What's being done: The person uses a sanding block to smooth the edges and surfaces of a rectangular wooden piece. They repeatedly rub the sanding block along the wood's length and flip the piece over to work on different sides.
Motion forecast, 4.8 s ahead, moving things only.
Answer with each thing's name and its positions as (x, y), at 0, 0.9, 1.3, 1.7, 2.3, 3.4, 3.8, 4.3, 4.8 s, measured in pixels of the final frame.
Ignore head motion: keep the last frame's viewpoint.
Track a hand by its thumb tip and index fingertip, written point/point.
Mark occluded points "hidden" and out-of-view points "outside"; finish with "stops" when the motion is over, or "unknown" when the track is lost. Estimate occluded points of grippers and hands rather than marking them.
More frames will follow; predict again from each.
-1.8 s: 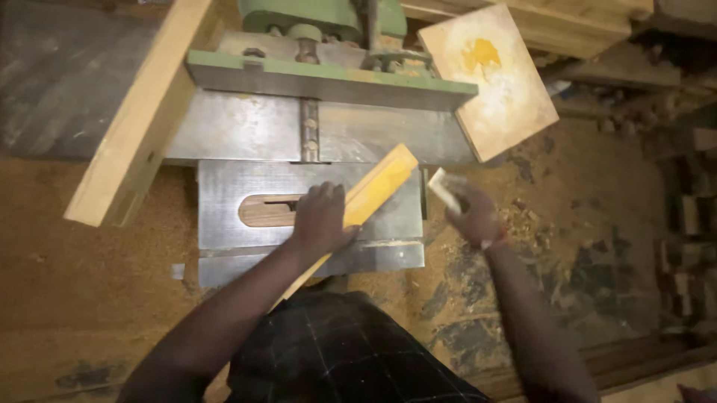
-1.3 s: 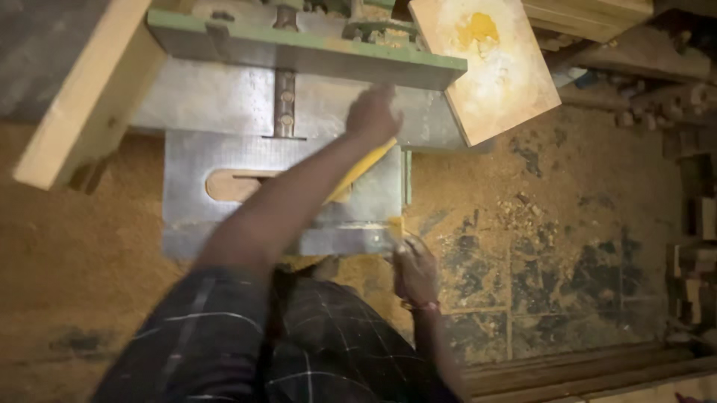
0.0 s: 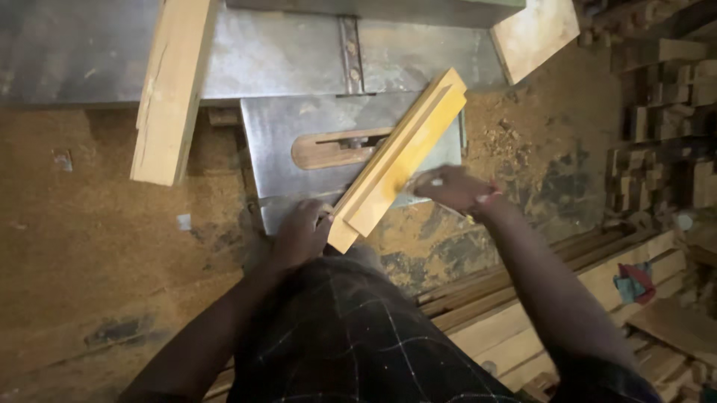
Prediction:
wooden rail with tenon ends and yellow filler: (398, 160) (399, 162) (403, 161) (395, 160) (401, 162) (398, 160) (375, 163) (373, 159) (368, 154)
flat putty scraper (sanding block): (418, 186) (398, 200) (396, 235) (391, 235) (386, 241) (423, 211) (454, 222) (442, 196) (417, 169)
left hand: (330, 218)/(330, 211) (327, 216)/(327, 208) (320, 220)/(319, 215) (320, 220)/(321, 215) (323, 224)/(322, 216) (329, 221)/(329, 228) (313, 229)/(327, 232) (317, 231)/(331, 235) (314, 223)/(326, 227)
right hand: (416, 195)/(420, 190) (386, 206)/(402, 192) (393, 255)/(385, 220) (390, 256)/(381, 227) (388, 260)/(382, 229) (424, 226)/(422, 204) (462, 214)/(447, 206) (443, 197)/(427, 184) (420, 182)/(412, 158)

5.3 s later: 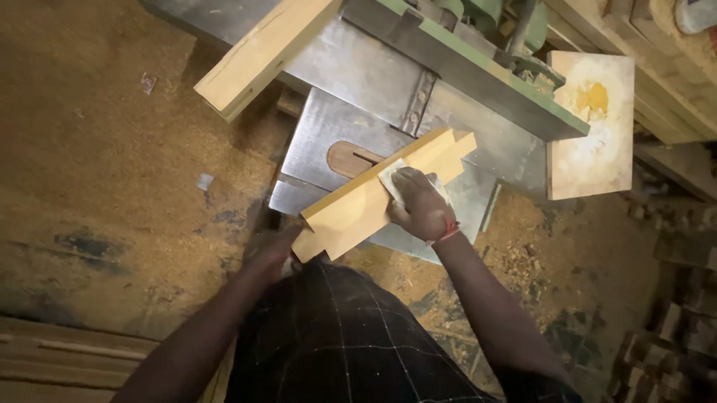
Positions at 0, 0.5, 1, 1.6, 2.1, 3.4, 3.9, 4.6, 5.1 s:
wooden rail with tenon ends and yellow filler: (381, 194) (384, 192) (382, 194) (384, 192) (383, 192) (380, 188) (386, 192) (366, 197) (367, 201)
flat putty scraper (sanding block): (403, 187) (410, 188) (415, 201) (366, 219) (421, 180) (392, 218) (359, 222) (428, 187) (451, 178)
left hand: (300, 227)/(310, 235) (302, 221)/(307, 235) (299, 217)/(310, 231) (301, 221)/(308, 235) (299, 220)/(308, 231) (294, 215)/(305, 223) (304, 218)/(305, 218) (283, 225)/(292, 232) (288, 233)/(297, 237)
right hand: (394, 207)/(395, 177) (401, 209)/(403, 180) (402, 219)/(403, 191) (365, 225)/(370, 212) (419, 210)/(382, 166) (381, 232)/(390, 201) (355, 227)/(361, 217) (419, 209)/(422, 179) (438, 197)/(443, 170)

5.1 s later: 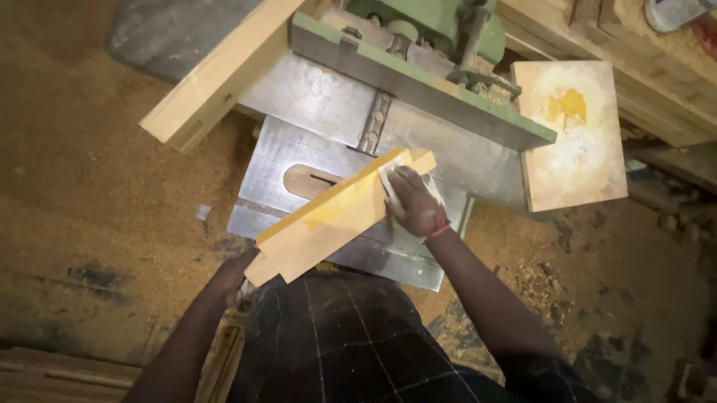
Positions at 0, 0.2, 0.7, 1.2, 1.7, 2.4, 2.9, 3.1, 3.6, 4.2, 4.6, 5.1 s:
flat putty scraper (sanding block): (400, 184) (405, 181) (400, 162) (352, 205) (403, 169) (426, 149) (376, 146) (380, 163) (392, 209) (376, 200) (368, 197) (373, 188)
left hand: (256, 251)/(269, 255) (254, 249)/(264, 251) (258, 241)/(271, 248) (264, 238)/(277, 246) (253, 242)/(265, 246) (254, 242)/(264, 246) (252, 245)/(264, 247) (247, 242)/(260, 244) (251, 241)/(265, 246) (245, 243)/(256, 249) (250, 241)/(262, 250) (250, 239)/(262, 245)
right hand: (390, 203)/(391, 176) (393, 198)/(392, 171) (383, 173)/(401, 159) (349, 217)/(352, 191) (395, 187)/(397, 159) (422, 166)/(398, 156) (398, 145)/(378, 147) (404, 137)/(392, 140) (410, 198)/(393, 188) (388, 188)/(386, 185) (361, 210)/(372, 183) (362, 207)/(365, 181)

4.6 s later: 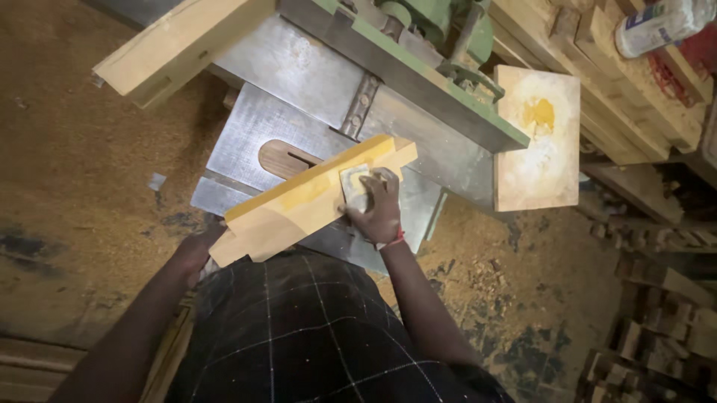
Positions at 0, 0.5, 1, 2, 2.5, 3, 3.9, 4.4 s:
wooden rail with tenon ends and yellow filler: (310, 201) (312, 198) (337, 201) (322, 202) (331, 202) (288, 182) (428, 149) (441, 154)
flat putty scraper (sanding block): (358, 194) (363, 185) (356, 183) (371, 192) (321, 193) (383, 201) (447, 208) (387, 205)
left hand: (221, 224)/(232, 233) (220, 222)/(232, 228) (240, 220)/(245, 216) (232, 223)/(243, 231) (243, 223)/(249, 234) (175, 172)/(179, 188) (510, 62)/(467, 32) (524, 61)/(488, 55)
right hand: (349, 206)/(364, 180) (349, 203)/(356, 177) (340, 189)/(355, 187) (359, 214)/(363, 188) (312, 196)/(321, 195) (381, 227)/(380, 189) (441, 223)/(445, 201) (389, 215)/(388, 197)

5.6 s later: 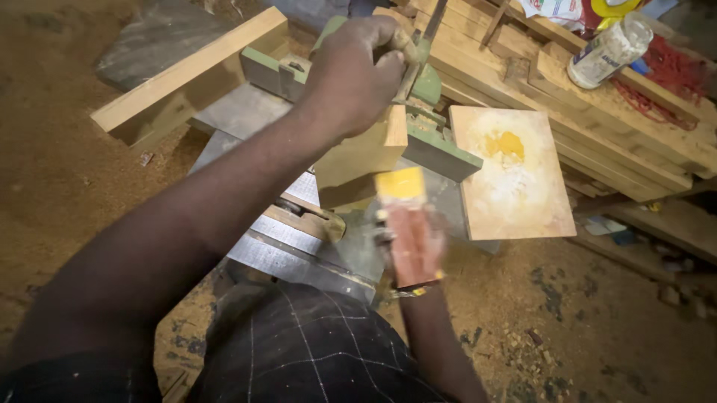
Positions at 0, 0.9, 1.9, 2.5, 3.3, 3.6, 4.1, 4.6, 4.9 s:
wooden rail with tenon ends and yellow filler: (361, 151) (370, 134) (272, 166) (264, 209) (310, 215) (301, 209) (269, 235) (276, 219) (276, 213)
flat putty scraper (sanding block): (408, 226) (440, 295) (404, 257) (533, 191) (524, 177) (480, 207) (361, 238) (237, 254) (244, 252)
left hand: (401, 60)/(403, 60) (424, 109)/(431, 85) (169, 167)/(154, 146) (218, 232)/(201, 213) (260, 212)/(251, 205) (232, 214)/(225, 210) (184, 280)/(175, 276) (207, 266)/(205, 265) (215, 259)/(217, 252)
right hand: (430, 208)/(405, 202) (456, 276)/(435, 267) (425, 248)/(401, 238) (528, 191)/(534, 188) (522, 178)/(522, 174) (498, 200)/(483, 190) (365, 228)/(361, 223) (243, 273)/(235, 242) (239, 278)/(239, 246)

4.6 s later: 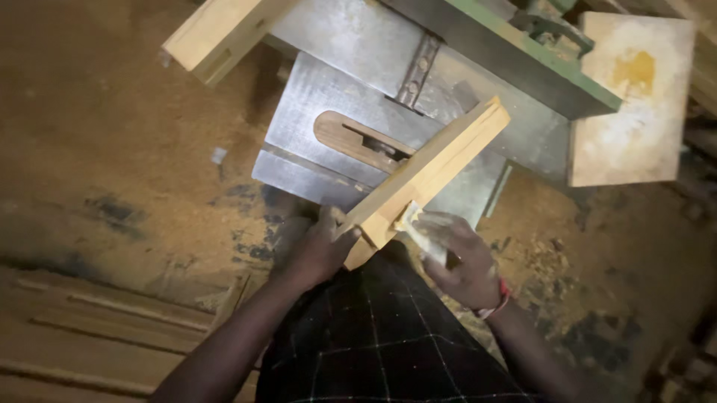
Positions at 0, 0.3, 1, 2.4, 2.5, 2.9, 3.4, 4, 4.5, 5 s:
wooden rail with tenon ends and yellow filler: (426, 177) (434, 174) (439, 178) (432, 179) (430, 180) (430, 176) (430, 178) (426, 171) (403, 156) (387, 168)
flat putty scraper (sanding block): (419, 233) (422, 228) (418, 249) (473, 190) (468, 177) (486, 168) (465, 151) (382, 224) (438, 185) (462, 153)
left hand: (356, 228)/(339, 219) (372, 224)/(355, 208) (374, 227)/(359, 210) (359, 231)/(346, 210) (360, 233)/(343, 207) (362, 233)/(343, 214) (374, 245)/(365, 233) (366, 247)/(357, 230) (332, 216)/(334, 191) (318, 218)/(299, 201)
right hand: (425, 253)/(420, 222) (419, 257)/(417, 222) (425, 270)/(412, 229) (472, 211)/(464, 181) (468, 200)/(463, 170) (482, 183)/(480, 156) (456, 155)/(471, 157) (373, 230)/(384, 235) (438, 203)/(439, 177) (455, 170)/(449, 141)

